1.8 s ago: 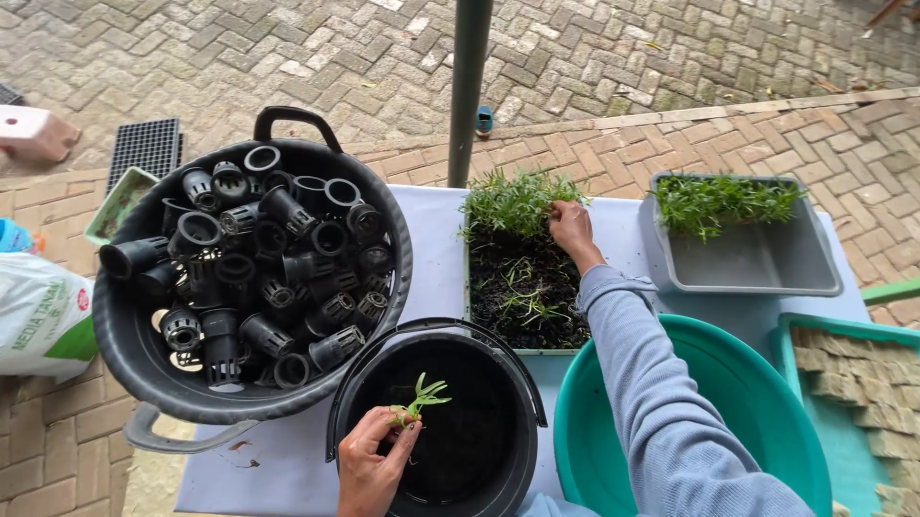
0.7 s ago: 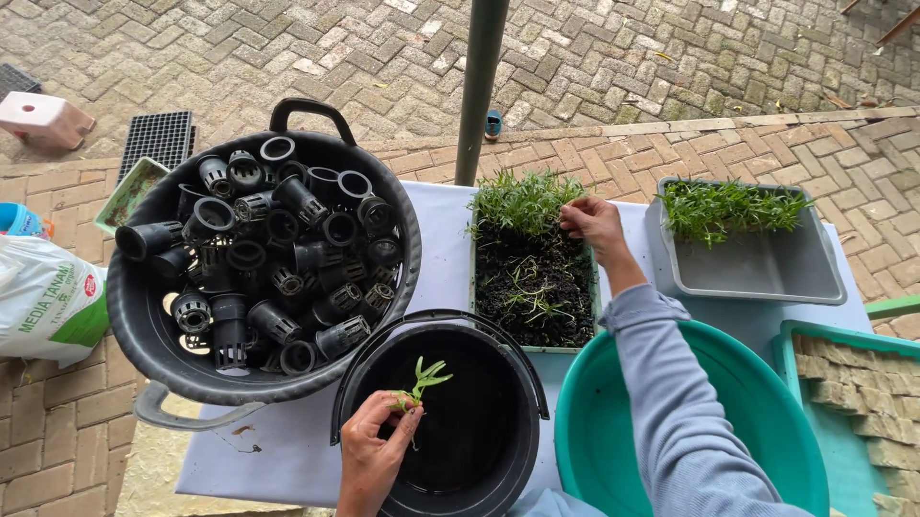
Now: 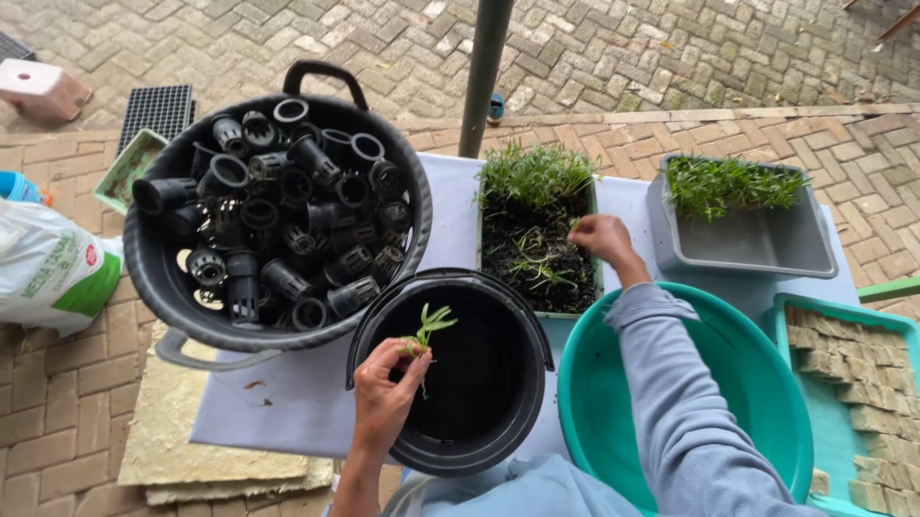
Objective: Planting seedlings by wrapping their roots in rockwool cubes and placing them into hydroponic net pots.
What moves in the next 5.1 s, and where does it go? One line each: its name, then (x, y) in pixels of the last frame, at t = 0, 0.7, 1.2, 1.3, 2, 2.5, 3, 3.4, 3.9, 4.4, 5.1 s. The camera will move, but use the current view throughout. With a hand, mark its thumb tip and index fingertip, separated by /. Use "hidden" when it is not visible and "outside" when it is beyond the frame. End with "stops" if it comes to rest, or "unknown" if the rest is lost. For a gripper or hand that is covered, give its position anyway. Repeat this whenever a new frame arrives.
bunch of green seedlings: (424, 332) (398, 335) (397, 337) (398, 337) (402, 338) (396, 343) (398, 335) (399, 335) (400, 334) (405, 333) (397, 334)
left hand: (429, 357)/(425, 355) (408, 360)/(411, 358) (409, 358)/(413, 356) (408, 357)/(413, 356) (412, 362)/(414, 358) (417, 361)/(415, 357) (419, 351)/(416, 348) (419, 352)/(418, 347) (421, 351)/(419, 347) (425, 350)/(424, 348) (413, 352)/(417, 349)
right hand: (570, 237)/(575, 234) (446, 351)/(453, 352) (437, 347)/(432, 342) (432, 345)/(426, 341) (417, 349)/(418, 344) (513, 206)/(509, 201) (552, 193)/(552, 186) (556, 183)/(561, 184) (563, 230)/(565, 226) (558, 227)/(560, 225) (445, 350)/(445, 343)

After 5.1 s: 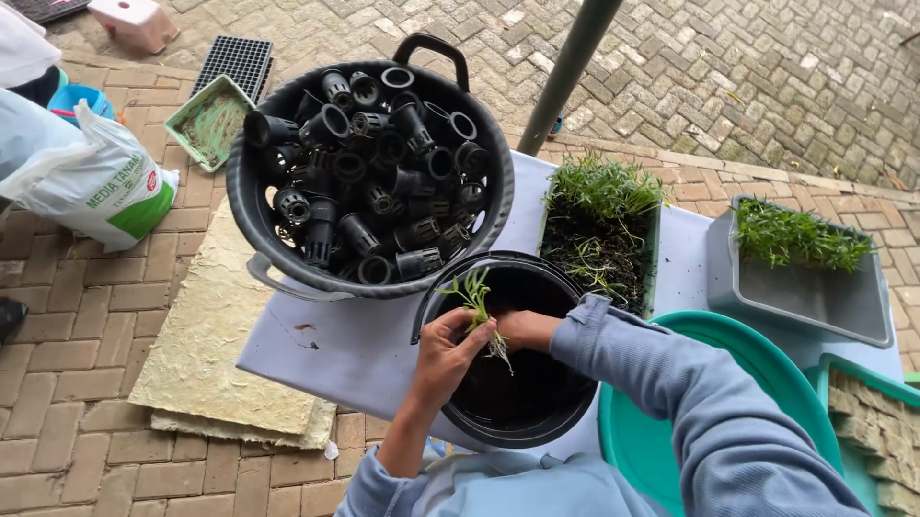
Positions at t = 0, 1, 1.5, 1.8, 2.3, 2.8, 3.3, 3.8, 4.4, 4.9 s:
bunch of green seedlings: (477, 306) (492, 309) (486, 307) (484, 301) (480, 298) (480, 298) (485, 299) (486, 291) (492, 302) (517, 313)
left hand: (491, 326)/(493, 325) (500, 337)/(499, 331) (496, 329)/(495, 325) (494, 324)/(493, 317) (492, 322)/(492, 316) (494, 321)/(492, 316) (497, 321)/(496, 317) (498, 314)/(494, 315) (501, 329)/(502, 326) (518, 342)/(516, 337)
right hand: (489, 338)/(489, 331) (504, 327)/(502, 323) (609, 235)/(602, 228) (620, 232)/(620, 228) (638, 240)/(633, 234) (644, 239)/(635, 235) (649, 238)/(642, 232) (513, 335)/(509, 332) (544, 316)/(537, 310) (528, 333)/(528, 313)

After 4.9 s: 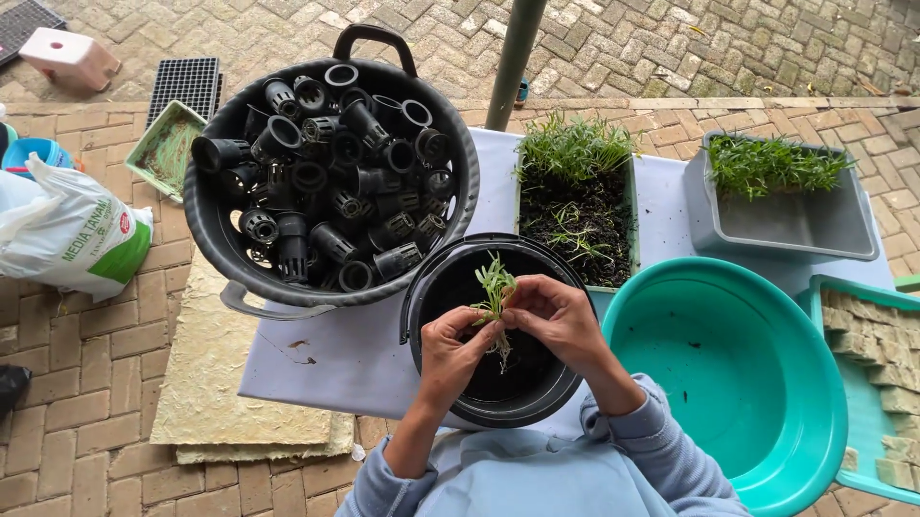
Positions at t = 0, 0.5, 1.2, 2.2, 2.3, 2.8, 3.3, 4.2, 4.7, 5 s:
bunch of green seedlings: (496, 296) (511, 301) (508, 303) (506, 310) (515, 315) (515, 327) (493, 309) (532, 324) (526, 308) (525, 306)
left hand: (502, 324)/(500, 320) (516, 333)/(516, 327) (510, 327)/(513, 325) (515, 336)/(512, 329) (517, 342)/(513, 335) (521, 348)/(520, 340) (509, 319)/(506, 310) (512, 339)/(519, 325) (517, 318)/(519, 306) (518, 317)/(520, 306)
right hand: (511, 314)/(508, 294) (522, 321)/(513, 315) (524, 318)/(514, 314) (521, 322)/(516, 319) (522, 326)/(515, 320) (518, 347)/(524, 331) (579, 203)/(571, 196) (598, 156)/(600, 152) (597, 160)/(597, 159) (628, 141)/(626, 141)

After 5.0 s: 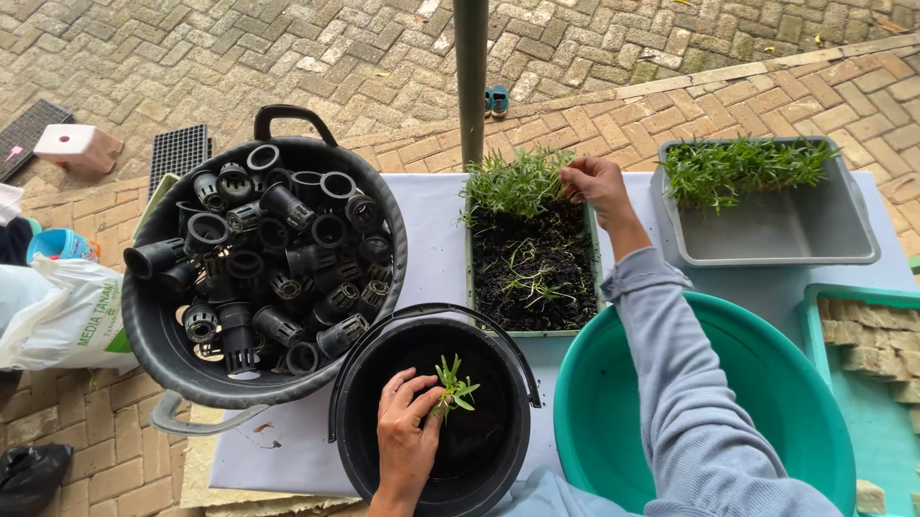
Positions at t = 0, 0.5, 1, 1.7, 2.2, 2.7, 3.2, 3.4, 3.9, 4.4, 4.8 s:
bunch of green seedlings: (451, 391) (428, 391) (364, 402) (362, 415) (408, 420) (523, 461) (688, 406) (687, 379) (704, 420) (680, 428) (665, 417)
left hand: (445, 404)/(445, 391) (435, 404)/(430, 391) (386, 410)/(389, 399) (385, 431)/(389, 420) (425, 454)/(426, 441) (504, 481)/(507, 467) (650, 451)/(646, 417) (624, 446)/(624, 400) (686, 454)/(682, 437) (698, 467)/(695, 461) (691, 456)/(694, 450)
right hand: (565, 170)/(564, 169) (572, 241)/(571, 238) (443, 401)/(437, 392) (407, 422)/(409, 410) (425, 432)/(426, 426) (511, 486)/(509, 417) (681, 421)/(676, 411) (681, 391)/(681, 384) (700, 439)/(705, 435) (708, 471)/(700, 447) (687, 463)/(682, 443)

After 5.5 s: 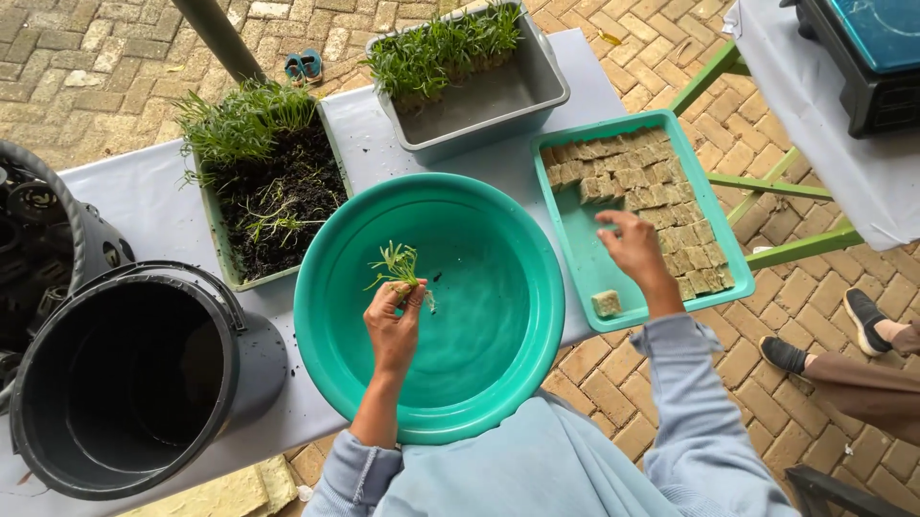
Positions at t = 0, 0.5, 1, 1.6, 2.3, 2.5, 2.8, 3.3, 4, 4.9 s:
bunch of green seedlings: (400, 271) (401, 270) (405, 272) (406, 274) (413, 274) (411, 273) (419, 273) (427, 272) (425, 275) (412, 280)
tan rockwool cube: (566, 174) (574, 204) (515, 248) (413, 324) (428, 324) (421, 307) (412, 319) (422, 316) (417, 318) (403, 333)
left hand: (423, 285)/(423, 283) (421, 283)/(421, 279) (422, 286)/(420, 285) (422, 290)/(420, 288) (428, 291)/(427, 287) (430, 293)/(430, 287) (436, 294)/(435, 289) (438, 296)/(434, 289) (440, 297)/(437, 291) (433, 296)/(433, 293)
right hand: (599, 231)/(598, 216) (585, 210)/(582, 198) (470, 295)/(449, 284) (460, 311)/(444, 294) (455, 301)/(449, 296) (452, 298)/(442, 275) (443, 300)/(430, 277) (456, 296)/(448, 279) (453, 288)/(454, 266) (457, 302)/(449, 297)

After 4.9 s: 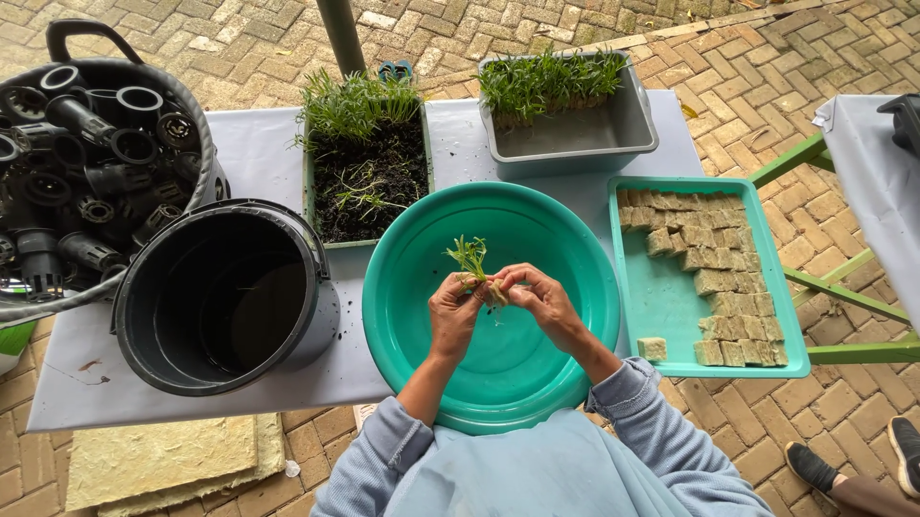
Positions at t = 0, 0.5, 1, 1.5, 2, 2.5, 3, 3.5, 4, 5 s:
bunch of green seedlings: (473, 266) (495, 267) (500, 256) (469, 275) (477, 283) (561, 175) (582, 137) (578, 133) hidden hidden
tan rockwool cube: (494, 293) (497, 294) (490, 275) (452, 283) (459, 290) (539, 185) hidden hidden hidden hidden
left hand: (489, 285)/(490, 282) (498, 295)/(502, 290) (479, 289)/(480, 276) (438, 285)/(435, 272) (442, 293)/(442, 283) (454, 294)/(455, 268) (465, 340)/(466, 333) (460, 331)/(462, 327) (455, 313)/(456, 309) (315, 299)/(319, 295)
right hand: (511, 296)/(504, 290) (508, 303)/(500, 274) (491, 289)/(486, 271) (456, 289)/(455, 267) (458, 294)/(463, 283) (525, 199)/(525, 192) (578, 146)/(589, 136) (575, 136)/(578, 131) (604, 144)/(604, 135) (446, 135)/(448, 130)

